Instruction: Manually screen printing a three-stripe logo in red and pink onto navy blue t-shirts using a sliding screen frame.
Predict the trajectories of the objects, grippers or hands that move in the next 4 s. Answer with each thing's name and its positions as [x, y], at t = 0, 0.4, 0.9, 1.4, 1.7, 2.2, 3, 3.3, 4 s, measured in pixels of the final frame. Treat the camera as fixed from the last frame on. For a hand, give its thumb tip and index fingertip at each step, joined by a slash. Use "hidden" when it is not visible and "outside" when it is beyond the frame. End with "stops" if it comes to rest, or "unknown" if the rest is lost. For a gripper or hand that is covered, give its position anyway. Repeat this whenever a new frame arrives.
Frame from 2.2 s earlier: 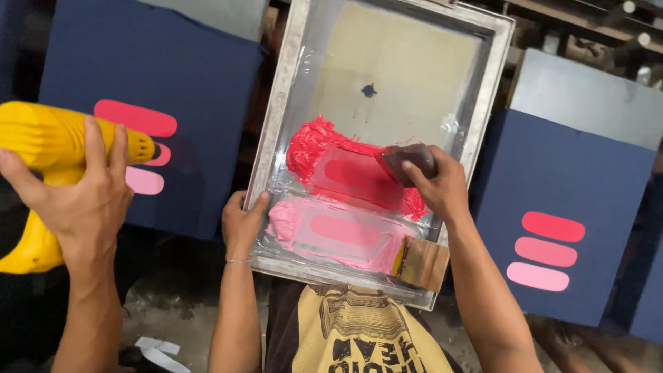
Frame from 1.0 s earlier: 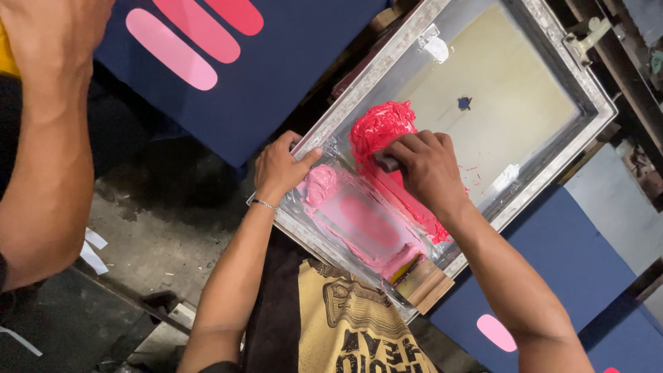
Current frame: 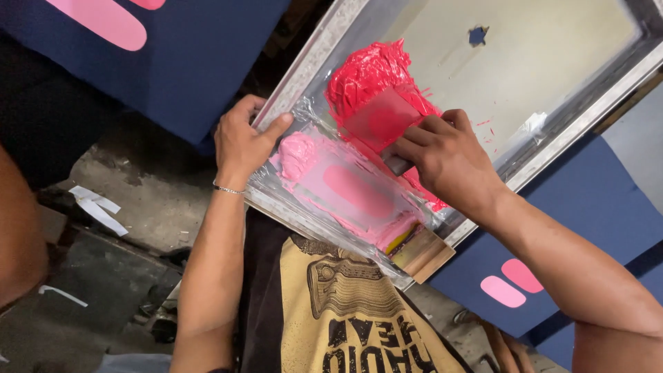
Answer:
metal screen printing frame: [445, 93] [441, 88] [452, 106] [440, 100] [438, 103] [432, 107] [423, 105] [425, 118] [409, 69]
dark brown squeegee with red blade: [402, 156] [435, 180] [485, 182] [480, 198] stops
light wooden squeegee with yellow blade: [420, 252] [420, 252] [420, 252] [420, 252] [421, 251] [360, 221] [319, 197] [357, 220] [428, 246]
left hand: [289, 119]/[271, 110] [283, 115]/[268, 110] [288, 111]/[271, 105] [288, 110]/[273, 105] [285, 109]/[269, 107] [292, 115]/[273, 105] [294, 110]/[275, 106] [293, 110]/[275, 107] [268, 88]/[251, 92]
right hand: [393, 158]/[405, 158] [430, 180]/[435, 186] [480, 193]/[490, 176] [485, 203]/[516, 203] [431, 258]/[449, 256] [364, 230]/[361, 217] [327, 186]/[326, 200] [373, 214]/[367, 224] [431, 261]/[441, 254]

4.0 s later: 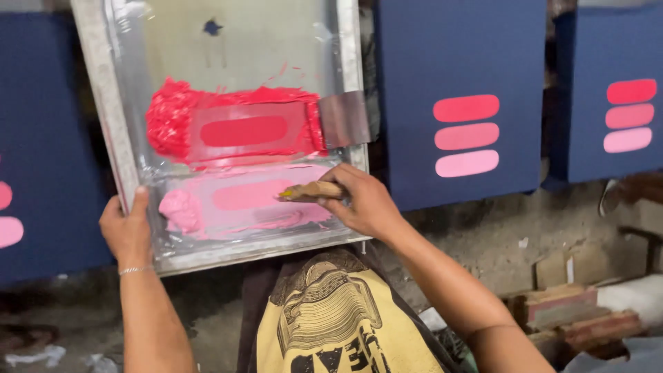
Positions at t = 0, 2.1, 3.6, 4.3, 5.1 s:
metal screen printing frame: [230, 93] [286, 73] [257, 91] [242, 86] [235, 83]
light wooden squeegee with yellow blade: [313, 192] [331, 190] [368, 173] [359, 176] [220, 219]
right hand: [321, 201]/[323, 189] [349, 182]/[346, 190] [383, 164]/[381, 155] [371, 167]/[365, 162] [237, 223]/[226, 219]

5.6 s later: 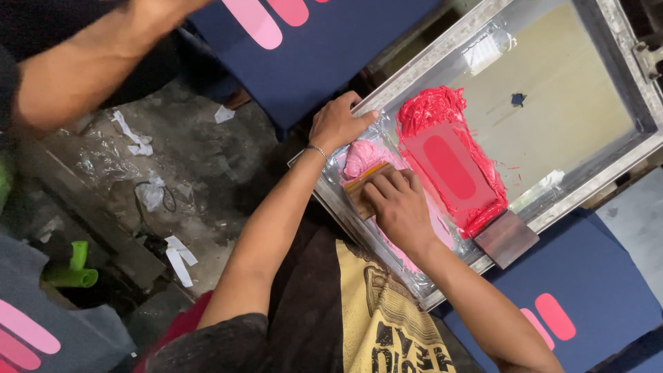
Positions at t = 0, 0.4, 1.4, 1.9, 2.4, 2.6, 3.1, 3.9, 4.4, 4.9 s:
metal screen printing frame: [485, 140] [481, 143] [470, 155] [443, 129] [471, 153] [484, 156] [491, 152] [489, 137] [496, 143] [492, 154]
dark brown squeegee with red blade: [503, 237] [503, 237] [503, 237] [503, 237] [503, 237] [503, 237] [503, 229] [433, 150] [456, 199] [494, 221]
light wooden squeegee with yellow blade: [369, 190] [379, 209] [456, 258] [451, 271] [448, 281] stops
left hand: [376, 115]/[364, 108] [376, 116]/[364, 107] [377, 113]/[365, 99] [380, 113]/[371, 103] [379, 130]/[367, 120] [374, 122]/[361, 115] [374, 117]/[362, 112] [374, 117]/[362, 110] [375, 115]/[362, 109] [371, 122]/[349, 122]
right hand: [370, 189]/[369, 193] [377, 205]/[382, 205] [435, 239]/[431, 222] unknown

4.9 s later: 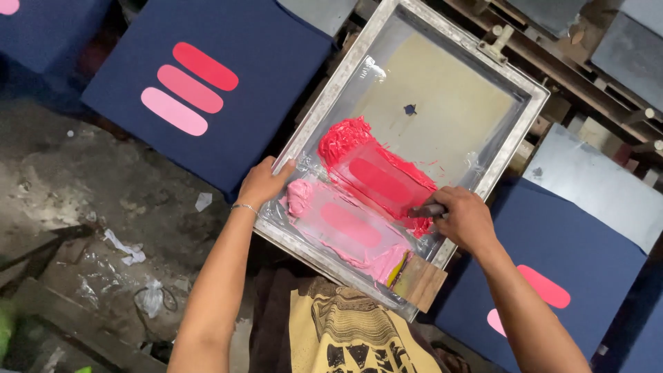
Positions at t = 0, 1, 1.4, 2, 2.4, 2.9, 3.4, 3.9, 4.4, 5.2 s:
metal screen printing frame: [402, 155] [401, 155] [398, 160] [399, 153] [404, 155] [406, 152] [394, 150] [390, 142] [394, 146] [397, 159]
dark brown squeegee with red blade: [429, 210] [465, 211] [459, 210] [458, 203] [449, 200] [376, 167] [345, 165] [370, 186] [399, 204] [449, 222]
left hand: [291, 162]/[280, 169] [287, 167]/[275, 178] [286, 167]/[276, 174] [291, 171]/[274, 171] [291, 177]/[277, 175] [290, 180]/[278, 177] [289, 178]/[278, 174] stops
right hand: [434, 219]/[433, 210] [476, 205]/[479, 201] [469, 202]/[476, 201] [464, 195]/[471, 194] [453, 195]/[462, 193] [383, 175]/[379, 162] [355, 164]/[347, 162] [375, 180]/[374, 184] [397, 208]/[404, 205] [450, 221]/[463, 221]

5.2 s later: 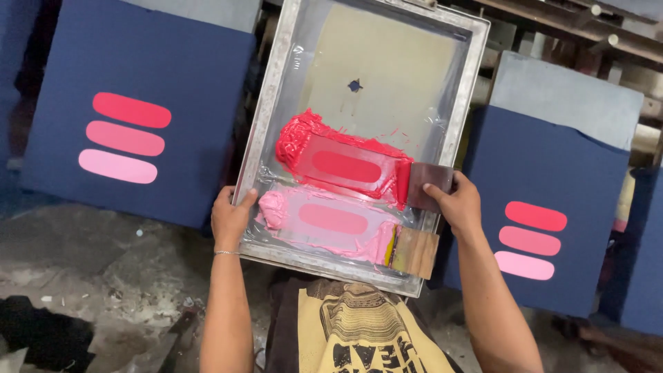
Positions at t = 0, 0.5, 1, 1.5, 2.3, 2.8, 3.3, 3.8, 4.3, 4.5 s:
metal screen printing frame: [357, 140] [352, 137] [352, 138] [327, 147] [335, 143] [351, 140] [359, 146] [353, 143] stops
light wooden squeegee with yellow blade: [412, 252] [412, 252] [357, 230] [303, 222] [339, 237] [391, 233] [408, 243] [422, 240] [422, 236] [412, 235]
left hand: [255, 191]/[244, 192] [252, 191]/[242, 193] [255, 191]/[244, 191] [250, 193]/[241, 188] [252, 188]/[240, 190] [253, 195]/[240, 192] [244, 184]/[239, 197] [236, 188]/[239, 206] [242, 188]/[240, 200] [238, 188]/[237, 197]
right hand: [427, 185]/[440, 181] [434, 231]/[450, 228] [356, 241]/[356, 225] [315, 227]/[297, 227] [347, 227]/[341, 240] [406, 242]/[398, 229] [414, 235]/[418, 225] [435, 238]/[434, 231] [433, 235]/[434, 226] [424, 233]/[423, 224]

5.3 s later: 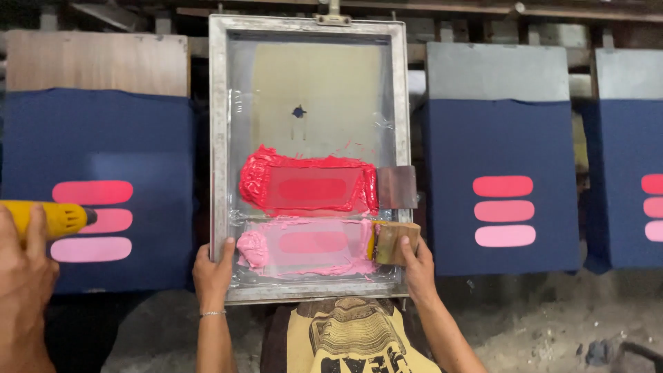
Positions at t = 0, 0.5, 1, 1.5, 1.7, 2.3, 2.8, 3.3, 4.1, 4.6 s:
metal screen printing frame: [311, 161] [304, 166] [289, 178] [288, 177] [285, 177] [293, 173] [302, 167] [311, 162] [307, 159] [296, 157]
dark brown squeegee with red blade: [394, 188] [394, 188] [394, 188] [394, 188] [394, 188] [394, 188] [394, 188] [394, 188] [329, 177] [272, 200]
light wooden squeegee with yellow blade: [395, 243] [278, 260] [233, 295] [257, 290] [271, 286] [338, 274] [343, 260] [388, 253] [382, 256] [382, 256]
right hand: [405, 238]/[399, 230] [296, 259]/[294, 250] [252, 279]/[249, 283] [279, 260]/[277, 269] [301, 255]/[296, 268] [362, 257]/[358, 263] [369, 252]/[359, 246] [397, 256]/[414, 237] [322, 189]/[328, 170] [275, 195]/[264, 202]

